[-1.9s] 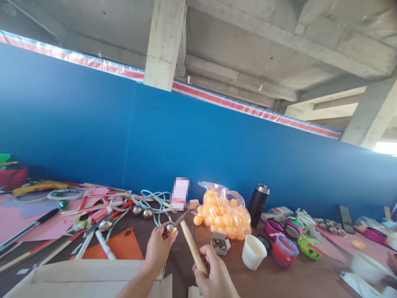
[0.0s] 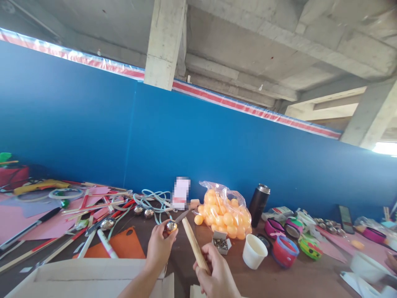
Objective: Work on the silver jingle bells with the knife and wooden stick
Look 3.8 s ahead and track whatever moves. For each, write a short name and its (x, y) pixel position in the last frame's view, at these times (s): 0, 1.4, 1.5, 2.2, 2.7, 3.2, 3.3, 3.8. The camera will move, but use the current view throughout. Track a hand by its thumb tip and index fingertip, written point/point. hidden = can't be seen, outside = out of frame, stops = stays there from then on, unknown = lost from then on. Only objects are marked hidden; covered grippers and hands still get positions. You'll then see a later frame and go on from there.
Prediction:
small hammer with wooden handle: (194, 243) (196, 258) (196, 256) (194, 268) stops
right hand: (199, 270)/(201, 262) (200, 272)/(200, 268) (201, 269)/(201, 266) (224, 242)/(221, 241) (238, 241)/(235, 236) (246, 241)/(242, 233) (239, 240)/(234, 234) (226, 243)/(224, 245)

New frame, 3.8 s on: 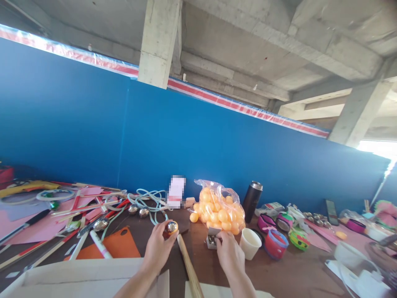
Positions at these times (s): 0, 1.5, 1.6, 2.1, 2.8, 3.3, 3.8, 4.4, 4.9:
shiny silver bell-like ball: (172, 227) (174, 229) (174, 229) (181, 233) (186, 240) stops
left hand: (176, 230)/(173, 222) (176, 233)/(175, 224) (176, 233)/(175, 224) (182, 239)/(182, 225) (189, 247)/(191, 233) (191, 248)/(192, 234) stops
right hand: (220, 238)/(218, 241) (202, 238)/(203, 246) (201, 238)/(202, 249) (194, 244)/(194, 248) (195, 242)/(193, 248) (195, 242)/(193, 246) (196, 242)/(194, 248) stops

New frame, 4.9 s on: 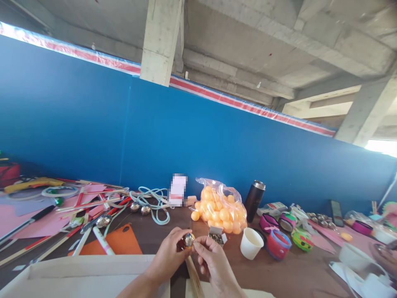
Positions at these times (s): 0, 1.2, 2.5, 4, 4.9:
small hammer with wooden handle: (190, 265) (190, 265) (190, 265) (192, 238) (188, 241)
shiny silver bell-like ball: (189, 240) (189, 243) (189, 246) (170, 224) (169, 224)
left hand: (193, 247)/(193, 234) (191, 252)/(191, 248) (193, 254)/(193, 249) (173, 225)/(170, 219) (172, 226)/(170, 219)
right hand: (196, 242)/(195, 248) (194, 243)/(196, 250) (193, 245)/(196, 252) (199, 260)/(199, 253) (200, 265)/(198, 256)

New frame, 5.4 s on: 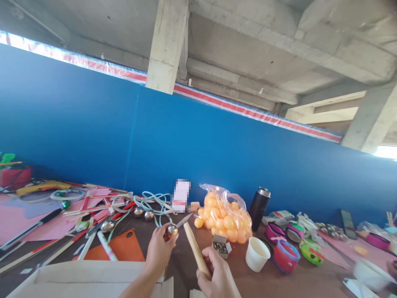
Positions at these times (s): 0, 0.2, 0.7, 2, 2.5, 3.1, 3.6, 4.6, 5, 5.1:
shiny silver bell-like ball: (172, 230) (173, 231) (174, 231) (181, 236) (181, 238) (181, 241) (182, 245) (175, 233) (174, 231) (173, 230)
left hand: (176, 232)/(174, 225) (175, 233)/(173, 226) (176, 233)/(174, 226) (181, 242)/(181, 238) (182, 243)/(182, 237) (182, 247)/(183, 234) (182, 252)/(185, 241) (176, 235)/(174, 227) stops

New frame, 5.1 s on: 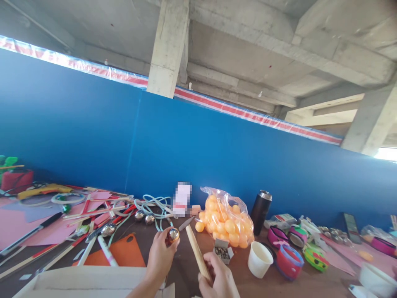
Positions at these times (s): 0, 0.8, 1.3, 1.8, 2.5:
shiny silver bell-like ball: (174, 234) (174, 234) (173, 234) (176, 235) (185, 246)
left hand: (176, 238)/(174, 230) (176, 237)/(174, 229) (177, 236)/(173, 229) (178, 237)/(175, 229) (187, 254)/(189, 242)

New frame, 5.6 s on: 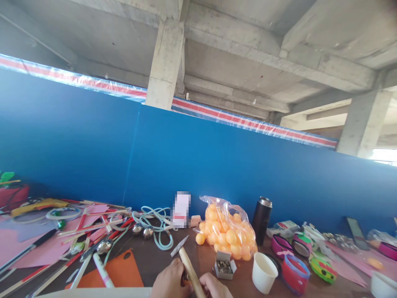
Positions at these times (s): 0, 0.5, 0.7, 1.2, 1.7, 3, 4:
small hammer with wooden handle: hidden hidden hidden (193, 277) (193, 277) (199, 261) (194, 267)
shiny silver bell-like ball: (185, 276) (185, 277) (185, 277) (185, 278) (185, 279) (174, 248) (169, 245)
left hand: (187, 285)/(187, 277) (184, 284)/(186, 277) (184, 283)/(186, 277) (186, 284)/(186, 277) (186, 284)/(186, 279) (177, 252)/(174, 243) (174, 247)/(169, 241)

